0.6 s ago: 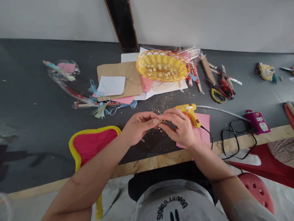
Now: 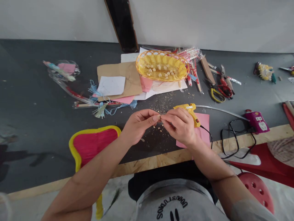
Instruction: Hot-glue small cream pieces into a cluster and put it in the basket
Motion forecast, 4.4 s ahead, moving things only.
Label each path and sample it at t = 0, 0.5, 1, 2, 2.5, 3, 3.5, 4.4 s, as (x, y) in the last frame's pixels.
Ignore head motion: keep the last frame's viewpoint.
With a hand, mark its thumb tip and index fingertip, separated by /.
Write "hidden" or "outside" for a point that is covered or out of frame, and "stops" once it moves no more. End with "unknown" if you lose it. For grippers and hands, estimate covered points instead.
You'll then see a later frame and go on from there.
small cream cluster: (160, 117) (158, 119) (158, 118) (159, 120) (160, 119) (159, 118) (156, 114) (151, 108)
notched pink paper sheet: (200, 131) (200, 131) (200, 131) (200, 131) (200, 131) (200, 131) (200, 131) (192, 134)
left hand: (161, 117)/(160, 117) (159, 118)/(159, 119) (158, 119)/(159, 118) (160, 119)/(159, 118) (160, 119)/(160, 118) (160, 119)/(158, 122) (157, 114)/(154, 115) (153, 110)/(147, 113)
right hand: (163, 118)/(160, 120) (169, 115)/(167, 119) (163, 121)/(163, 113) (161, 122)/(159, 119) (161, 121)/(157, 118) (161, 120)/(157, 120) (168, 118)/(160, 111) (197, 126)/(195, 122)

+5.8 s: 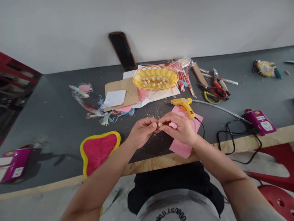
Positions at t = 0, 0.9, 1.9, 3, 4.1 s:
small cream cluster: (160, 124) (159, 122) (194, 110) (156, 124) (155, 127)
left hand: (159, 124)/(159, 126) (134, 111)/(137, 113) (128, 118)/(130, 115) (155, 124)/(157, 124) (154, 128)/(155, 129)
right hand: (160, 127)/(158, 125) (160, 124)/(159, 123) (193, 114)/(191, 111) (158, 126)/(154, 123) (157, 129)/(153, 126)

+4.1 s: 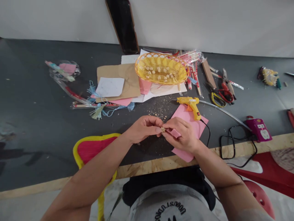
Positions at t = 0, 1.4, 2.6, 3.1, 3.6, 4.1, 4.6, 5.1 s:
small cream cluster: (163, 130) (162, 126) (163, 129) (164, 127) (163, 128) (170, 119) (183, 73) hidden
left hand: (164, 131)/(161, 131) (163, 130)/(161, 128) (164, 130)/(161, 130) (164, 129)/(162, 128) (165, 129)/(159, 129) (149, 111)/(150, 119) (145, 111)/(150, 116) (146, 111)/(152, 116)
right hand: (165, 132)/(162, 129) (164, 129)/(162, 128) (165, 129)/(163, 129) (164, 129)/(162, 127) (163, 130)/(160, 124) (171, 122)/(169, 117) (182, 80)/(180, 77) (173, 68)/(172, 70)

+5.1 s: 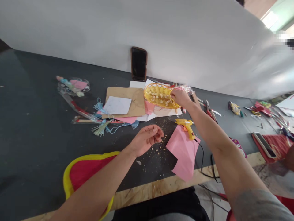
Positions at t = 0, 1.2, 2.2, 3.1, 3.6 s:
right hand: (173, 96)/(171, 97) (164, 96)/(156, 96) (169, 92)/(165, 92) (168, 94)/(163, 92) (171, 98)/(168, 97)

